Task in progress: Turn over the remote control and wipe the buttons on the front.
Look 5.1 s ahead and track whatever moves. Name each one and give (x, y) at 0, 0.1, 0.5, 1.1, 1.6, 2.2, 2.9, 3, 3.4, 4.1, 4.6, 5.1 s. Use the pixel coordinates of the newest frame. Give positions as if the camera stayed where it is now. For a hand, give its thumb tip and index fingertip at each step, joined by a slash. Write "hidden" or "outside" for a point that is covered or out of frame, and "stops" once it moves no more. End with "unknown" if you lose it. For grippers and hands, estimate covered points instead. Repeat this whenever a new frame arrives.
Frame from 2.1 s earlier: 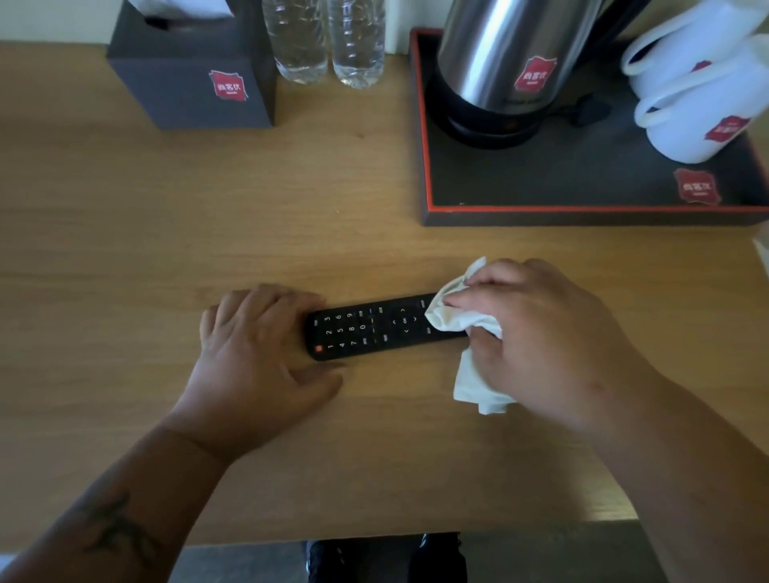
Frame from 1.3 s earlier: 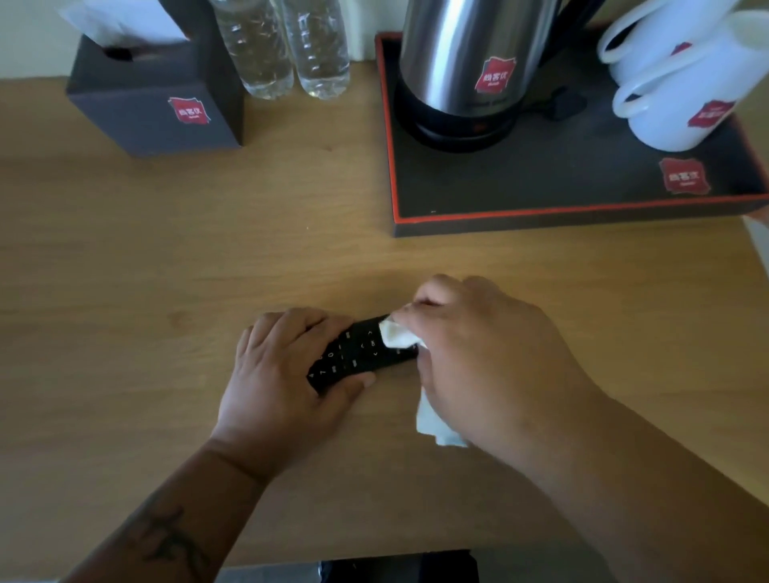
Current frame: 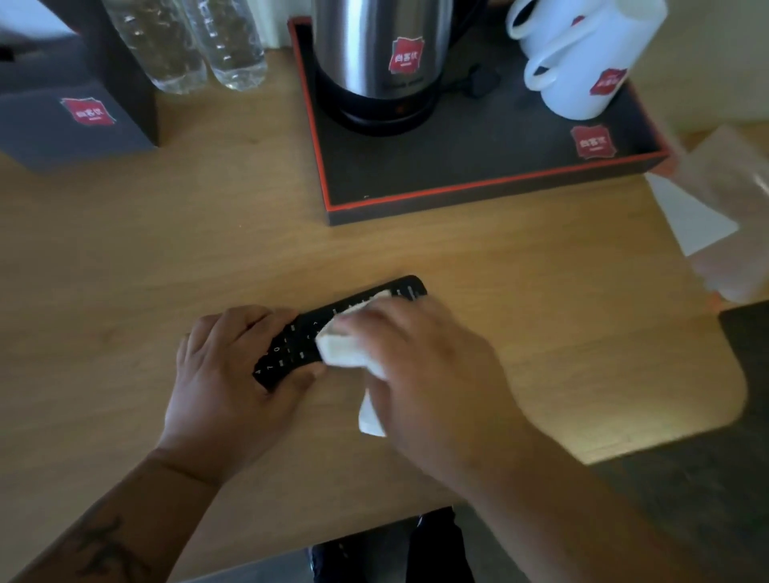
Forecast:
white wiping cloth: (358, 363) (352, 364) (410, 367) (361, 362) (397, 389) (375, 382) (394, 394) (402, 389) (417, 378) (422, 381) (434, 376) (424, 409)
right hand: (379, 363)/(347, 318) (371, 385)/(345, 345) (400, 295)/(398, 279) (353, 282)/(371, 272) (386, 302)/(406, 310) (367, 288)/(383, 297) (380, 306)/(386, 309) (385, 307)/(381, 303) (399, 309)/(390, 312) (394, 312)/(393, 311) (403, 298)/(396, 294) (394, 342)/(390, 337)

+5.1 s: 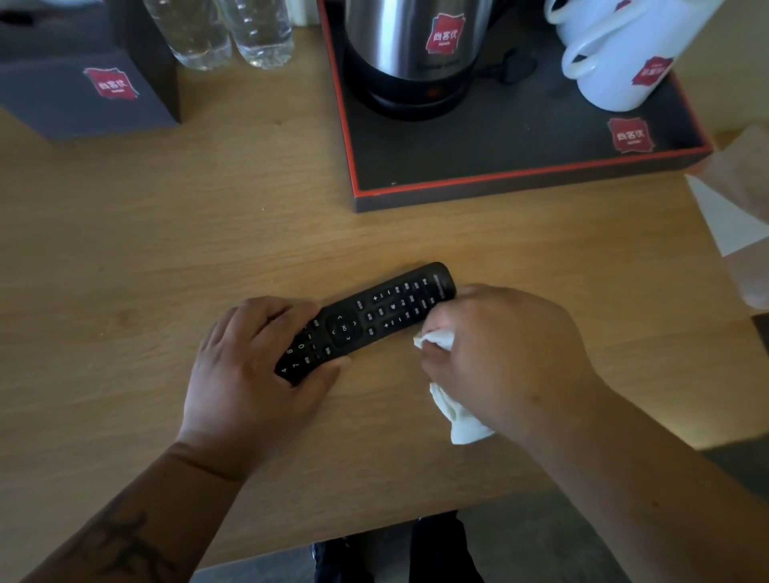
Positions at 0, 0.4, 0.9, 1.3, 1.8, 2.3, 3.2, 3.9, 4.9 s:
white wiping cloth: (453, 405) (438, 366) (459, 354) (441, 366) (440, 364) (432, 356) (452, 388) (388, 404) (443, 370)
right hand: (423, 335)/(418, 330) (425, 303)/(417, 296) (443, 287)/(435, 280) (418, 297)/(410, 299) (428, 291)/(426, 294) (419, 264)/(425, 272) (442, 316)/(442, 310) (361, 329)/(353, 330) (402, 308)/(397, 312)

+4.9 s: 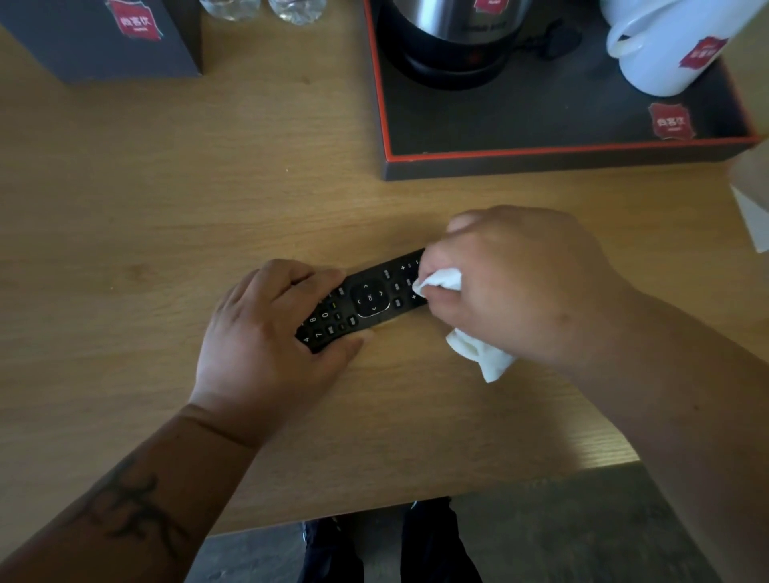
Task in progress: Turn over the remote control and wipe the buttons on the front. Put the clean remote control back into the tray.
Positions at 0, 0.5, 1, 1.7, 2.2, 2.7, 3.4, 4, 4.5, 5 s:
black remote control: (380, 293) (379, 293) (378, 290) (447, 275) (306, 338) (305, 340) (457, 279) (358, 315) (386, 301) (384, 305)
white wiping cloth: (475, 346) (485, 344) (507, 338) (327, 387) (349, 375) (360, 375) (349, 394) (218, 209) (230, 190) (230, 190)
left hand: (362, 331)/(333, 273) (361, 331)/(332, 273) (358, 340)/(322, 237) (292, 343)/(272, 318) (311, 363)/(286, 311) (310, 367)/(288, 312) (303, 358)/(284, 312) (300, 371)/(285, 316) (295, 363)/(285, 303) (318, 359)/(275, 272)
right hand: (436, 278)/(428, 283) (436, 270)/(423, 278) (462, 271)/(461, 279) (234, 323)/(249, 323) (272, 303)/(289, 308) (287, 304)/(306, 305) (265, 326)/(286, 331) (176, 64)/(223, 109) (345, 345)/(349, 207) (404, 322)/(391, 258)

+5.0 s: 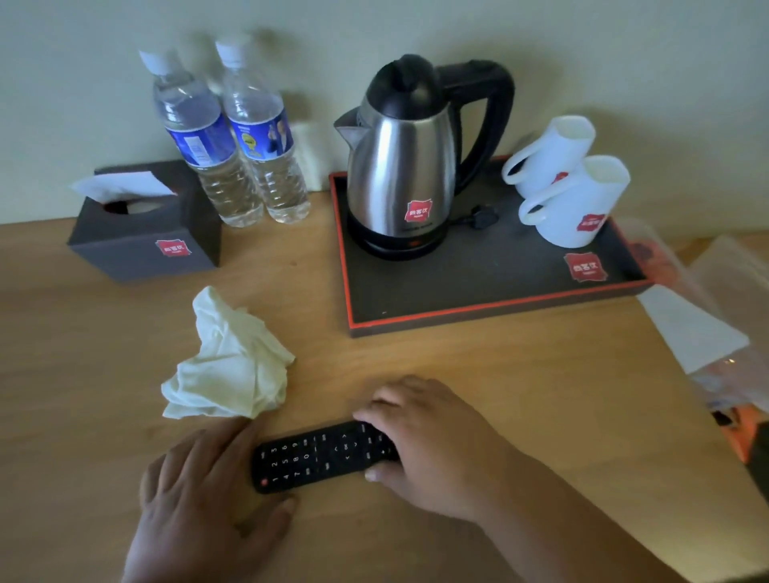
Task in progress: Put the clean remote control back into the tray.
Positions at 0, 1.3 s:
black remote control: (354, 447) (424, 280)
right hand: (362, 472)/(353, 410) (442, 297)/(437, 257)

